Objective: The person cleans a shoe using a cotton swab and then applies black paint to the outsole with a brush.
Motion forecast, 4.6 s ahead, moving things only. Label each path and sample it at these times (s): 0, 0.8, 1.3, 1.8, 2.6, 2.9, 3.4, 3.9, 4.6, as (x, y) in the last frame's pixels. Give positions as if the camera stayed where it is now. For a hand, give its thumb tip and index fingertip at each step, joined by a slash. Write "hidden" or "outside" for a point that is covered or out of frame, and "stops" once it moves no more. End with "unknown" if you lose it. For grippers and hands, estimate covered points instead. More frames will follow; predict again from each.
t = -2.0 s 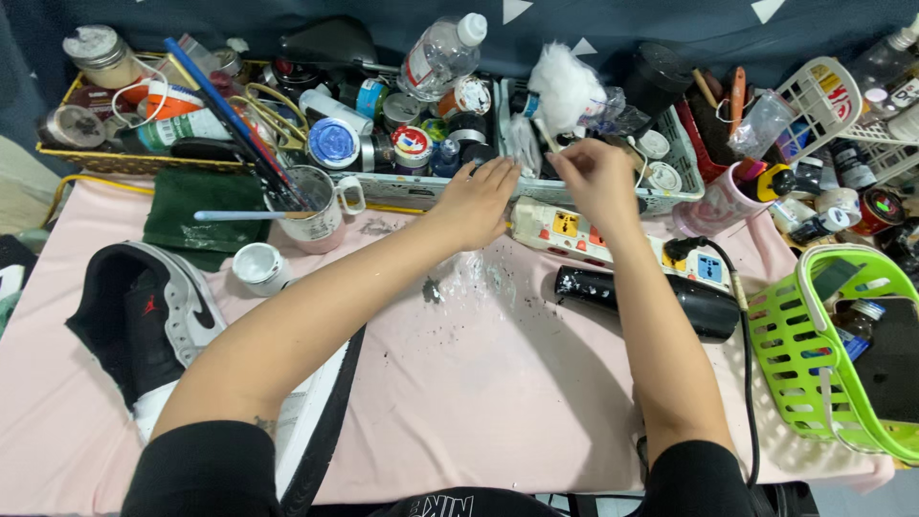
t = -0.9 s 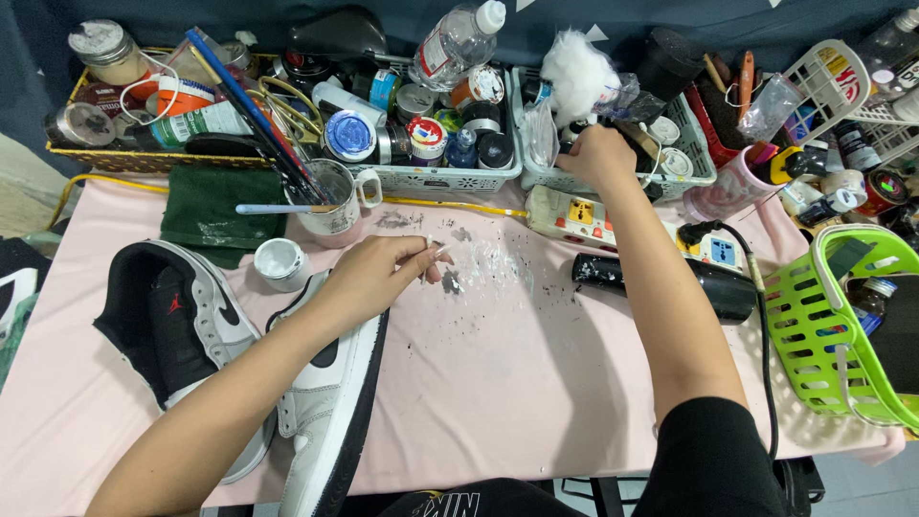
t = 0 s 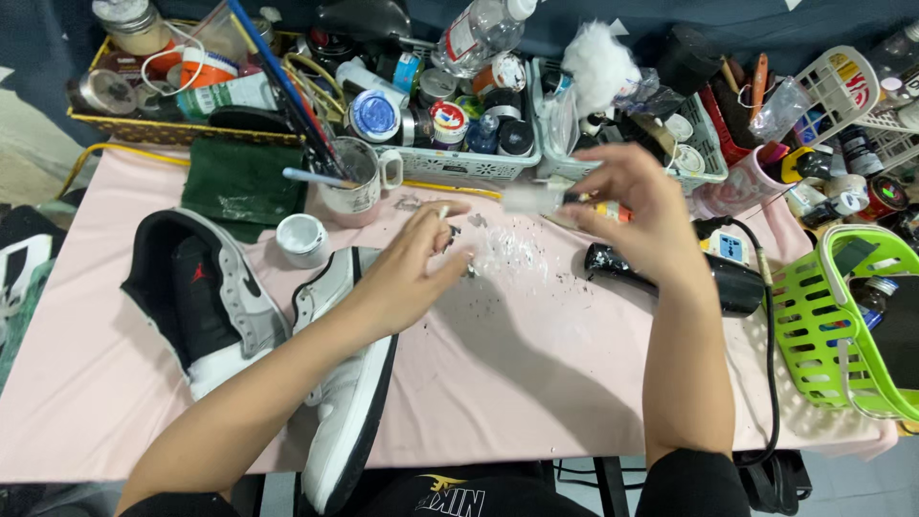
cotton swab: (441, 217) (473, 299) (495, 356) (499, 342) (498, 337) (491, 344) (484, 348) (480, 347) (473, 341)
small clear squeeze bottle with black needle cap: (538, 198) (539, 354) (578, 381) (576, 376) (606, 373) (617, 384) (592, 394) (581, 388) (575, 274)
left hand: (464, 261)/(457, 225) (481, 375)/(452, 366) (503, 365)/(522, 349) (497, 335)/(511, 331) (491, 334)/(496, 324) (492, 347)/(484, 332) (489, 354)/(480, 344) (488, 353)/(479, 343) (478, 345)/(471, 326)
right hand: (568, 214)/(579, 160) (536, 357)/(536, 320) (574, 381)/(573, 339) (578, 378)/(575, 356) (616, 376)/(601, 345) (619, 387)/(610, 358) (582, 382)/(588, 373) (570, 374)/(577, 368) (567, 287)/(574, 260)

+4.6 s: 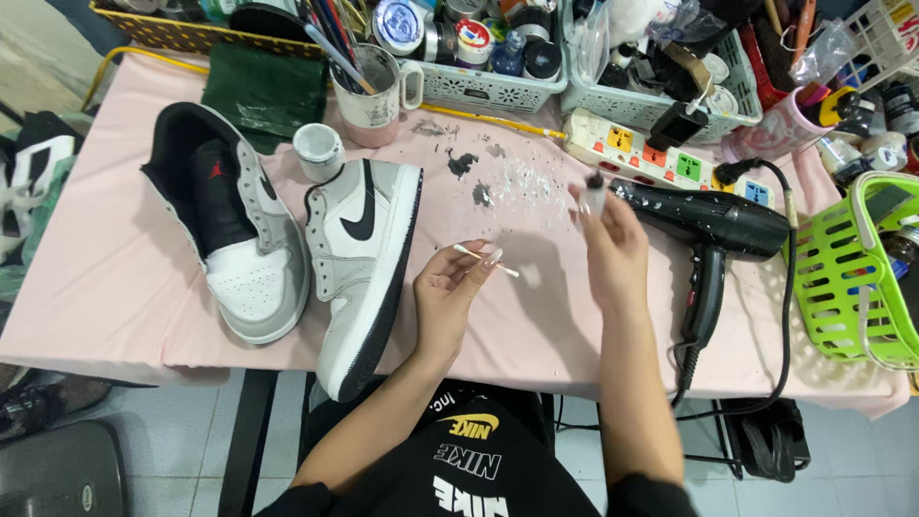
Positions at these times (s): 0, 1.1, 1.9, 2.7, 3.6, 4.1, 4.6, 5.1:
grey and white sneaker with black sole: (362, 273) (362, 273) (360, 267) (389, 256) (401, 262) stops
cotton swab: (485, 260) (502, 263) (497, 246) (454, 281) (458, 292) (449, 291) (456, 288) (454, 285)
small clear squeeze bottle with black needle cap: (593, 198) (524, 146) stops
left hand: (490, 263)/(485, 246) (501, 267)/(498, 264) (347, 211)/(291, 163) (417, 230)/(414, 160) (427, 242)/(425, 173) stops
right hand: (583, 215)/(593, 189) (539, 271)/(529, 244) (504, 252)/(497, 249) (453, 286)/(458, 287) (454, 291)/(460, 294) stops

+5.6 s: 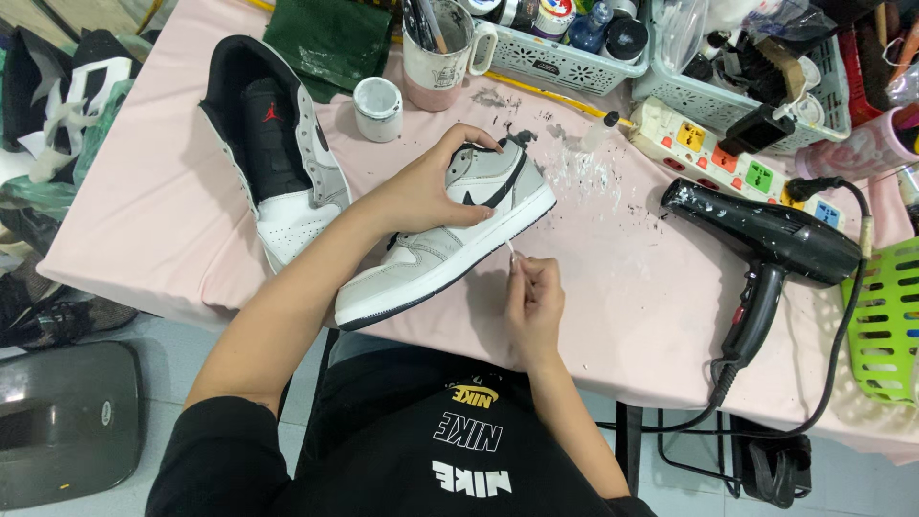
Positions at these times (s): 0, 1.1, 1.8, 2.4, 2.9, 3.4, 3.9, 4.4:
grey and white sneaker with black sole: (449, 237) (447, 238) (447, 235) (446, 239) (449, 238) (450, 245) (431, 305) (427, 305)
cotton swab: (514, 256) (511, 253) (518, 250) (577, 234) (548, 241) (578, 244) (547, 259) (537, 271)
left hand: (487, 219)/(496, 148) (484, 217)/(493, 149) (483, 217)/(491, 149) (484, 221)/(494, 152) (486, 221)/(496, 153) (473, 194)/(473, 133) (450, 255)/(442, 204) (440, 252)/(441, 233)
right hand: (510, 269)/(514, 272) (510, 267)/(514, 271) (514, 265)/(516, 268) (577, 246)/(583, 251) (546, 246)/(551, 251) (581, 249)/(583, 255) (548, 263)/(552, 267) (539, 280)/(545, 287)

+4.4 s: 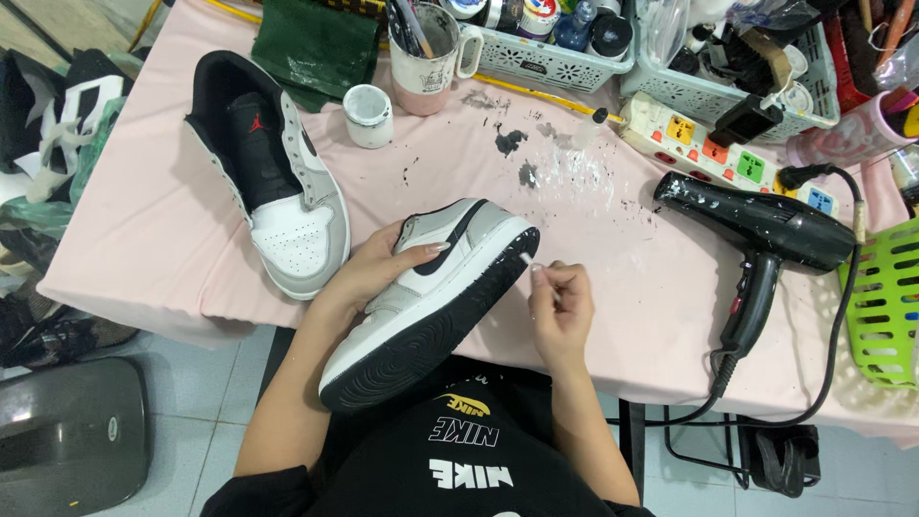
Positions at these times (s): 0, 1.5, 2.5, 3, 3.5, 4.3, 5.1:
grey and white sneaker with black sole: (428, 304) (427, 301) (427, 303) (427, 302) (424, 305) (440, 264) (439, 267)
cotton swab: (534, 266) (508, 264) (505, 262) (498, 262) (505, 257) hidden hidden
small clear squeeze bottle with black needle cap: (589, 129) (589, 129) (589, 129) (589, 129) (589, 129) (589, 129) (615, 163)
left hand: (438, 251)/(439, 232) (432, 248)/(426, 215) (431, 249)/(424, 215) (430, 248)/(423, 214) (429, 250)/(422, 217) (427, 199)/(424, 160) (439, 210)/(434, 182)
right hand: (537, 274)/(544, 281) (506, 269)/(514, 277) (504, 268)/(513, 279) (498, 269)/(508, 283) (505, 268)/(510, 278) (586, 169)/(612, 152) (620, 178)/(612, 160)

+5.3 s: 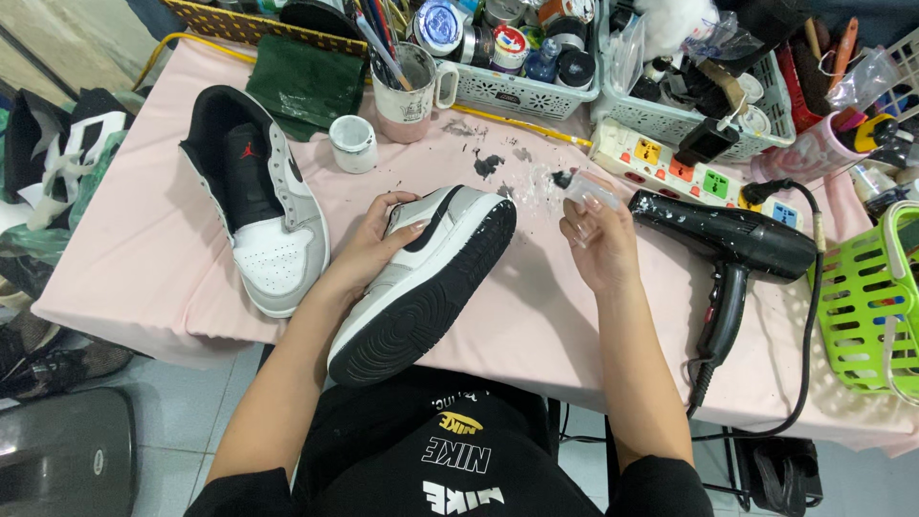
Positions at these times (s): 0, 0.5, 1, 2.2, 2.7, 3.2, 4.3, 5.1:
small clear squeeze bottle with black needle cap: (589, 191) (554, 208) (551, 210) (585, 192) (578, 146) (563, 145) stops
right hand: (589, 201)/(582, 180) (551, 205)/(550, 208) (549, 206)/(549, 209) (598, 187)/(585, 194) (572, 157)/(585, 137) (584, 168)/(593, 148) (569, 197)/(573, 187) (570, 190)/(577, 186)

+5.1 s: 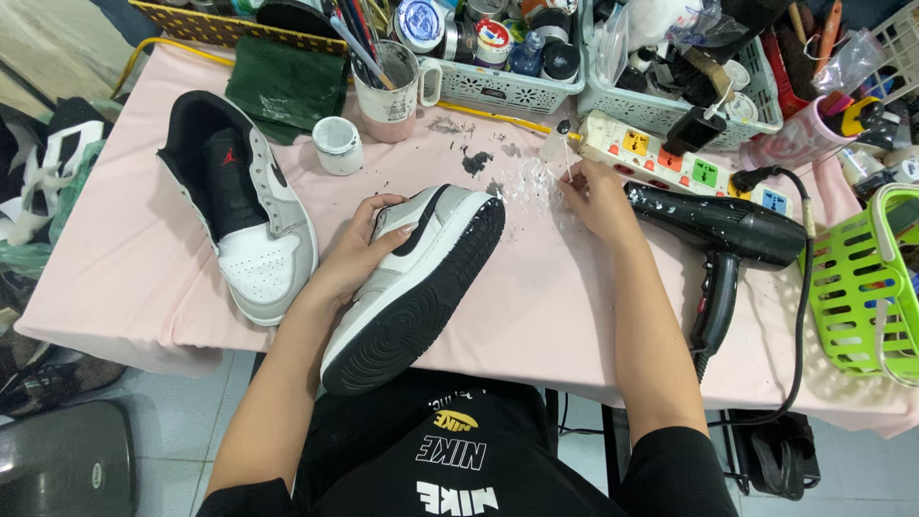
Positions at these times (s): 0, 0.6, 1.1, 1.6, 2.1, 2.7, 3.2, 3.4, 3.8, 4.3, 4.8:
cotton swab: (567, 167) (503, 219) (494, 221) (499, 213) (490, 219) (496, 213) (490, 220) (489, 220) (502, 210) stops
right hand: (561, 187)/(568, 182) (512, 228)/(511, 225) (501, 233)/(501, 228) (506, 222)/(505, 216) (502, 227)/(500, 219) (505, 225)/(502, 216) (504, 226)/(500, 219) (503, 227)/(499, 220) (513, 223)/(509, 215) stops

